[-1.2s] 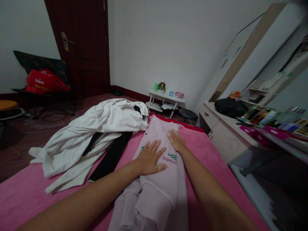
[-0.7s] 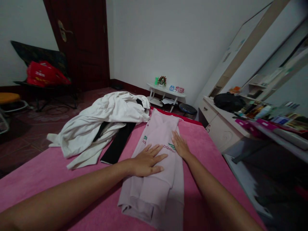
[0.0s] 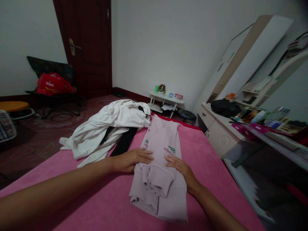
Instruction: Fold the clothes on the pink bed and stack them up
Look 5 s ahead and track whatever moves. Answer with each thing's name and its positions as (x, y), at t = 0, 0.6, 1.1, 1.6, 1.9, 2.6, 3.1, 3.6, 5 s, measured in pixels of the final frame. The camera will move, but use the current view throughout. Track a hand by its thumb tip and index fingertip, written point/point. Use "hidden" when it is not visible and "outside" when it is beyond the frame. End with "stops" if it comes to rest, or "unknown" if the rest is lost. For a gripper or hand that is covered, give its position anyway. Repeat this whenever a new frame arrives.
light pink sweatshirt with logo: (161, 157) (170, 132) (164, 143) (163, 144) (163, 145) (164, 145) (164, 145) (163, 142) (189, 112)
left hand: (145, 169)/(154, 165) (160, 115)/(159, 112) (154, 125)/(154, 122) (165, 131)/(166, 129) (166, 132)/(166, 129) (166, 138)/(163, 130) (165, 146)/(161, 136) (164, 149)/(159, 138) (148, 135)/(152, 135)
right hand: (172, 171)/(165, 165) (188, 128)/(186, 128) (177, 135)/(180, 134) (166, 131)/(166, 129) (167, 132)/(167, 129) unknown

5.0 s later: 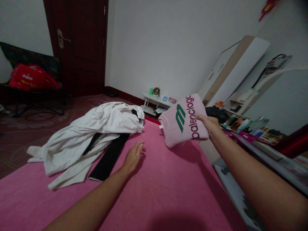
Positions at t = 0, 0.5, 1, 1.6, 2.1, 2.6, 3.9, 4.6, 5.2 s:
light pink sweatshirt with logo: (185, 121) (185, 129) (185, 134) (186, 135) (188, 138) stops
white long-sleeved shirt: (100, 121) (100, 121) (100, 121) (100, 121) (100, 121) (100, 121) (131, 160) (160, 152) (149, 151)
left hand: (141, 144)/(145, 143) (146, 146)/(147, 144) (148, 148)/(148, 146) (149, 149)/(151, 154) (148, 156)/(150, 158) (136, 146)/(140, 142) (170, 216)/(174, 201) (135, 159)/(137, 150) (123, 134)/(115, 121)

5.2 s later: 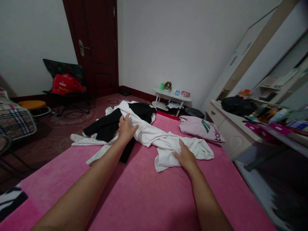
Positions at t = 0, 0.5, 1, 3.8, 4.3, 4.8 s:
white long-sleeved shirt: (161, 141) (158, 157) (156, 191) (137, 148) (174, 151) (189, 169)
left hand: (137, 126)/(130, 114) (136, 123)/(127, 115) (173, 173)/(184, 185) (119, 102)/(117, 103) (135, 107)/(132, 105) (142, 93)/(139, 90)
right hand: (175, 152)/(180, 140) (157, 190)/(159, 187) (172, 140)/(172, 134) (148, 188)/(147, 159) unknown

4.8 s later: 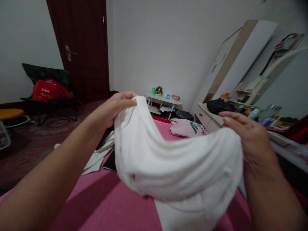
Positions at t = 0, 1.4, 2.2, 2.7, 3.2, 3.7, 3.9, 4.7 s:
white long-sleeved shirt: (176, 167) (165, 145) (162, 145) (161, 144) (165, 147) (163, 147) (163, 147) (155, 185)
left hand: (130, 100)/(127, 97) (147, 171)/(151, 165) (131, 111)/(129, 113) (140, 143)/(144, 140) (146, 164)/(147, 151) (132, 155)/(130, 155) (132, 145)/(128, 149) (96, 202)/(105, 195)
right hand: (221, 117)/(220, 113) (185, 162)/(184, 158) (183, 162)/(182, 158) (180, 161)/(181, 156) (214, 137)/(216, 134) (189, 164)/(190, 157) (192, 161)/(193, 152) (222, 226)/(215, 217)

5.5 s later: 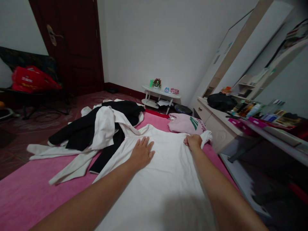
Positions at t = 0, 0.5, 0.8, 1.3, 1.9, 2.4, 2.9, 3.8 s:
white long-sleeved shirt: (161, 176) (155, 181) (154, 177) (156, 172) (154, 179) (153, 185) (153, 179) (158, 170)
left hand: (153, 151)/(154, 142) (155, 151)/(156, 141) (150, 135)/(147, 128) (149, 131)/(146, 125) (152, 140)/(151, 132) (146, 147)/(146, 138) (141, 134)/(144, 125) (148, 123)/(146, 116)
right hand: (186, 138)/(185, 139) (169, 144)/(170, 139) (178, 139)/(182, 134) (189, 137)/(189, 137) (175, 143)/(180, 138) (178, 153)/(180, 147) (184, 143)/(194, 136) (185, 133)/(191, 129)

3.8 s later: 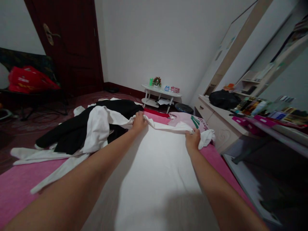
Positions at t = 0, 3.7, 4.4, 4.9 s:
white long-sleeved shirt: (156, 173) (158, 176) (147, 190) (139, 191)
left hand: (147, 122)/(144, 115) (158, 135)/(157, 127) (138, 205)/(146, 175) (90, 152)/(99, 141)

